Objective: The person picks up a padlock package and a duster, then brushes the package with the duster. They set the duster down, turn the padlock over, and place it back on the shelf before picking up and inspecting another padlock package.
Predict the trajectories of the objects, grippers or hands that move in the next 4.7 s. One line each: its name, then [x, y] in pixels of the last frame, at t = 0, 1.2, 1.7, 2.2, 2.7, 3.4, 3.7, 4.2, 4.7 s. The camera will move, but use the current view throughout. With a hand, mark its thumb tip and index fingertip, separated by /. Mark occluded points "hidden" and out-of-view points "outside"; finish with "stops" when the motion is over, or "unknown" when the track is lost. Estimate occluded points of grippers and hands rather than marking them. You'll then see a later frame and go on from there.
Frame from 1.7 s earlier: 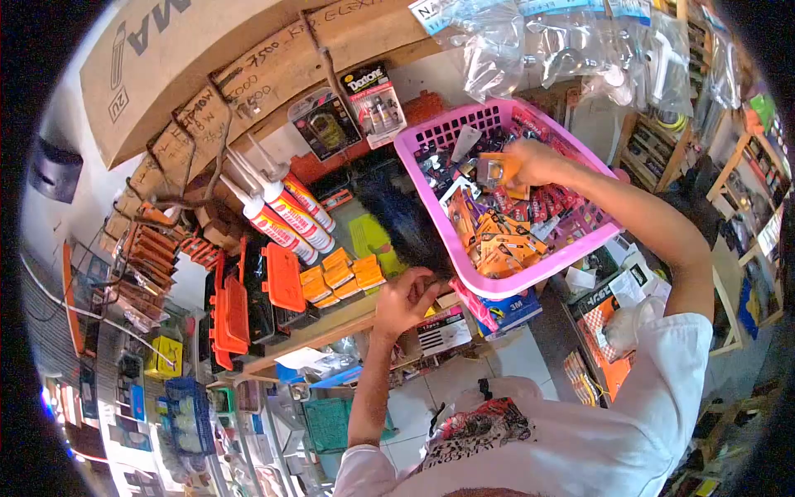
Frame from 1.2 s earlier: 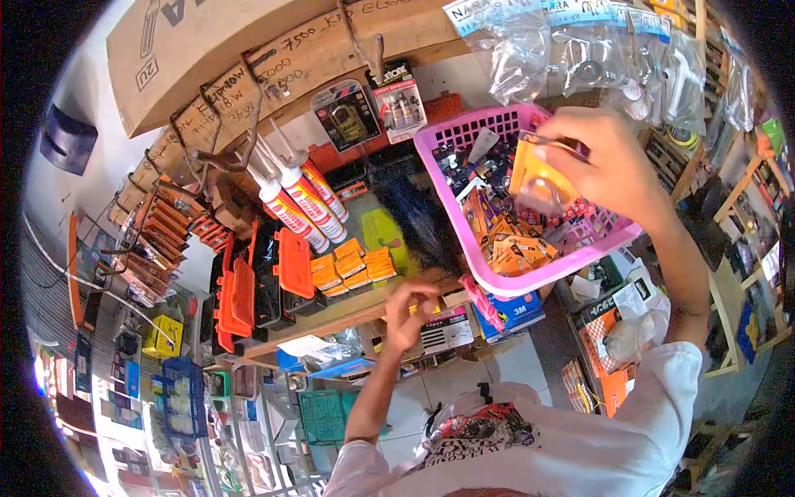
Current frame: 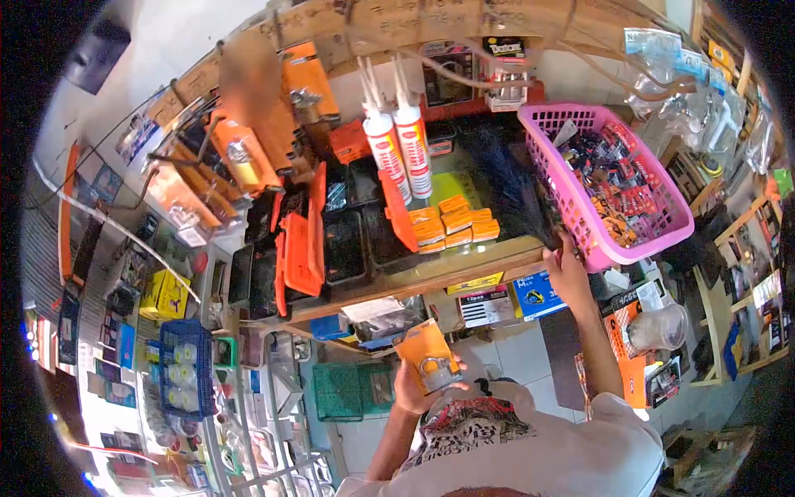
orange package with large silver padlock: [429, 357] hidden [455, 377] [489, 342] [490, 335] [483, 332] [484, 333] [499, 349] [492, 326]
black feather duster with pink handle: [519, 193] [436, 373] [487, 365] [507, 343] [533, 344] [519, 374] [515, 378] [528, 348] [512, 366]
left hand: [399, 359]/[444, 344] [381, 369]/[409, 342] [434, 363]/[458, 336] [471, 347]/[494, 312] [468, 332]/[498, 309] [487, 347]/[485, 324] [480, 348]/[488, 322] [484, 352]/[517, 319] [484, 348]/[503, 321]
right hand: [545, 257]/[562, 234] [505, 398]/[493, 382] [554, 391]/[543, 386] [561, 379]/[552, 373] [586, 379]/[579, 373] [579, 389]/[572, 382] [575, 388]/[569, 382] [580, 389]/[574, 382] [572, 392]/[566, 385]

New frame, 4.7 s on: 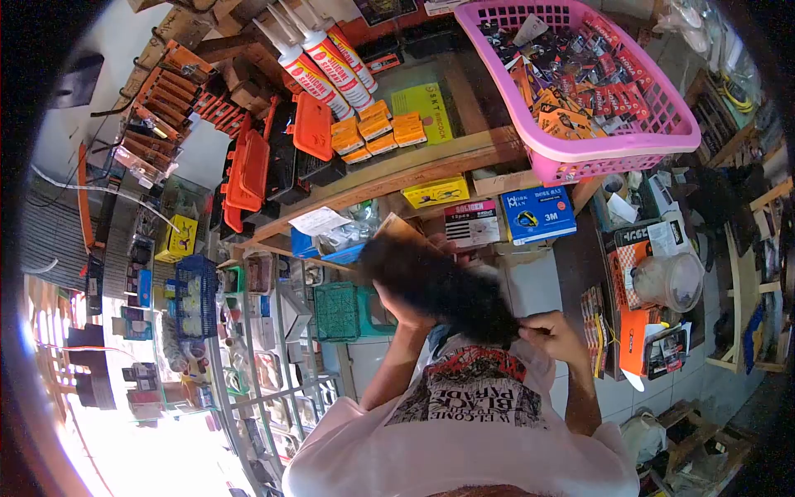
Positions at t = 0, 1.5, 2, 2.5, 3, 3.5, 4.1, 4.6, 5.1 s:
orange package with large silver padlock: [400, 234] [436, 289] [424, 288] [423, 245] [421, 258] [417, 255] [411, 295] [412, 297] [401, 247]
black feather duster with pink handle: [445, 286] [458, 255] [464, 268] [466, 290] [467, 307] [467, 304] [468, 275] [464, 281] [466, 292]
left hand: [386, 258]/[418, 230] [409, 265]/[446, 256] [402, 256]/[434, 243] [395, 269]/[416, 238] [385, 256]/[428, 246] [407, 273]/[429, 250] [385, 260]/[423, 245] [378, 266]/[414, 236] [378, 260]/[412, 238]
right hand: [522, 333]/[518, 323] [527, 309]/[522, 310] [537, 322]/[534, 312] [541, 325]/[537, 315] [548, 328]/[543, 318] [547, 325]/[542, 316] [546, 322]/[541, 314] [540, 325]/[537, 320] [540, 327]/[536, 322]

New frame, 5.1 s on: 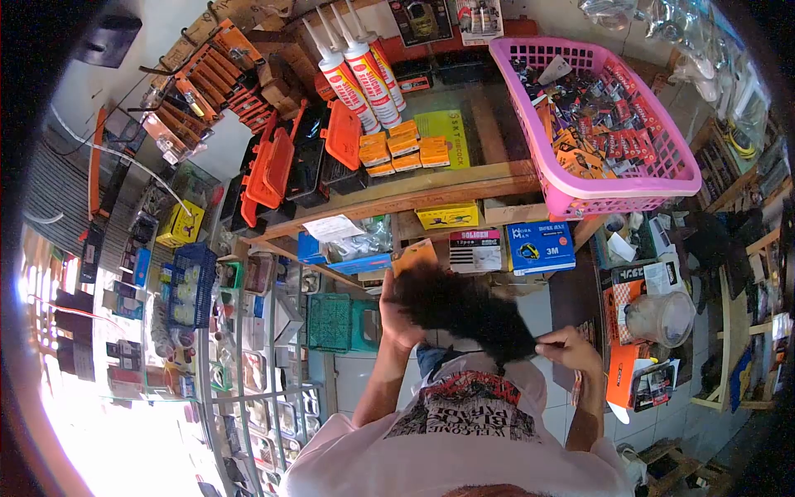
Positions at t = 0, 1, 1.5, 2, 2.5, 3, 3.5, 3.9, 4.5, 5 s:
orange package with large silver padlock: [416, 262] [415, 271] [399, 280] [413, 270] [399, 277] [401, 284] [392, 289] [378, 306] [413, 288] [396, 310]
black feather duster with pink handle: [470, 313] [460, 329] [472, 300] [452, 320] [445, 329] [447, 337] [437, 339] [439, 310] [413, 320] [438, 301]
left hand: [391, 272]/[428, 255] [396, 277]/[431, 262] [409, 280]/[424, 268] [389, 277]/[414, 257] [363, 285]/[394, 264] [364, 289]/[392, 267] [353, 296]/[384, 269] [358, 295]/[386, 271] [370, 307]/[397, 283] [373, 297]/[400, 273]
right hand: [537, 352]/[533, 347] [533, 348]/[536, 350] [542, 338]/[543, 344] [526, 344]/[532, 349] [516, 355]/[515, 350] [521, 359]/[521, 353] [510, 363]/[510, 358] [497, 359]/[500, 357] [475, 348]/[480, 354] [494, 345]/[498, 349]

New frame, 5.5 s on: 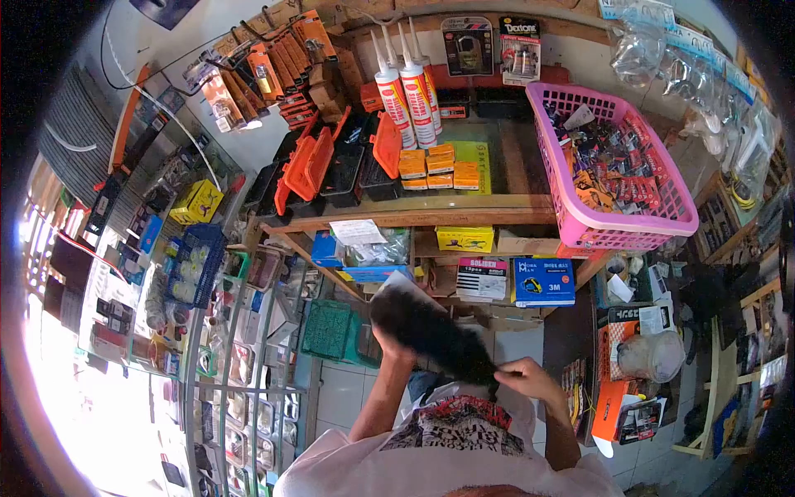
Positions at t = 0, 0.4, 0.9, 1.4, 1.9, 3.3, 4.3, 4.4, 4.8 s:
orange package with large silver padlock: [404, 290] [387, 310] [389, 300] [389, 298] [396, 292] [376, 335] [324, 286] [321, 279] [308, 269]
black feather duster with pink handle: [437, 337] [448, 324] [424, 346] [420, 338] [428, 334] [506, 178] [509, 175] [511, 176] [502, 155]
left hand: [377, 303]/[403, 283] [365, 304]/[394, 281] [361, 308]/[384, 290] [367, 308]/[387, 289] [361, 303]/[385, 281] [345, 331]/[374, 309] [298, 287]/[328, 267] [296, 279]/[325, 259] [286, 269]/[313, 251]
right hand: [497, 375]/[501, 378] [502, 375]/[509, 382] [489, 375]/[494, 379] [485, 362]/[487, 366] [495, 365]/[490, 364] [510, 216]/[513, 224] [514, 223]/[506, 236] [514, 232]/[511, 248] [507, 200]/[526, 207]

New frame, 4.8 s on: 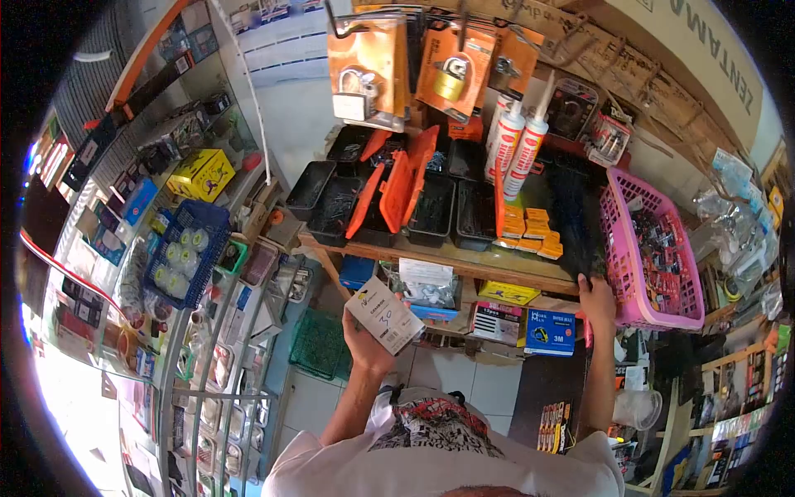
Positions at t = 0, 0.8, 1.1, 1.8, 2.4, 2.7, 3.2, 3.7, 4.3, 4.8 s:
orange package with large silver padlock: [384, 316] [337, 268] [331, 212] [324, 96] [359, 79] [361, 72] [353, 93] stops
small orange padlock package: hidden hidden hidden hidden hidden hidden hidden hidden [654, 287] [672, 282]
left hand: [346, 307]/[380, 289] [297, 257]/[338, 237] [313, 217]/[320, 180] [317, 104]/[297, 37] [352, 104]/[317, 58] [351, 103]/[318, 69] [484, 332]/[485, 296] [414, 376]/[402, 361] [420, 384]/[409, 380] [412, 385]/[408, 382]
right hand: [581, 277]/[590, 284] [371, 338]/[369, 284] [336, 270]/[340, 228] [364, 104]/[333, 109] [393, 210]/[386, 192] [455, 362]/[441, 345] [638, 384]/[628, 363] [696, 289]/[688, 280] [652, 301]/[657, 290] [682, 275]/[682, 261]

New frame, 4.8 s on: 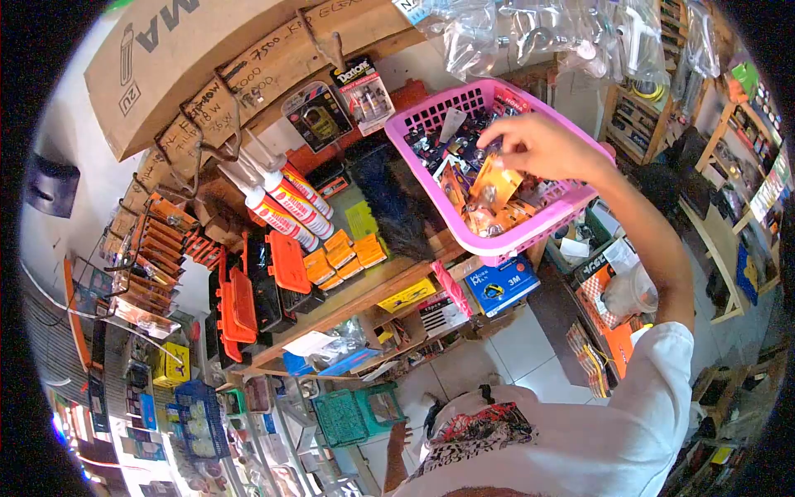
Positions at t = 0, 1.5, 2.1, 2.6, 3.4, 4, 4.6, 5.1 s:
black feather duster with pink handle: [397, 211] [399, 213] [398, 250] [351, 405] [350, 407] [356, 399] [348, 389] [348, 402]
small orange padlock package: [494, 185] [434, 376] [374, 383] hidden hidden hidden [300, 418] hidden
left hand: [405, 413]/[406, 410] [400, 372]/[432, 357] [346, 387]/[365, 367] [298, 402]/[304, 382] [285, 421]/[286, 399] [284, 426]/[286, 401] [284, 418]/[290, 394] [284, 420]/[285, 398]
right hand: [500, 166]/[487, 150] [460, 283]/[441, 292] [452, 357]/[445, 355] [418, 421]/[419, 407] [392, 407]/[403, 409] [405, 406]/[410, 406] [397, 401]/[407, 405] [389, 404]/[401, 407]

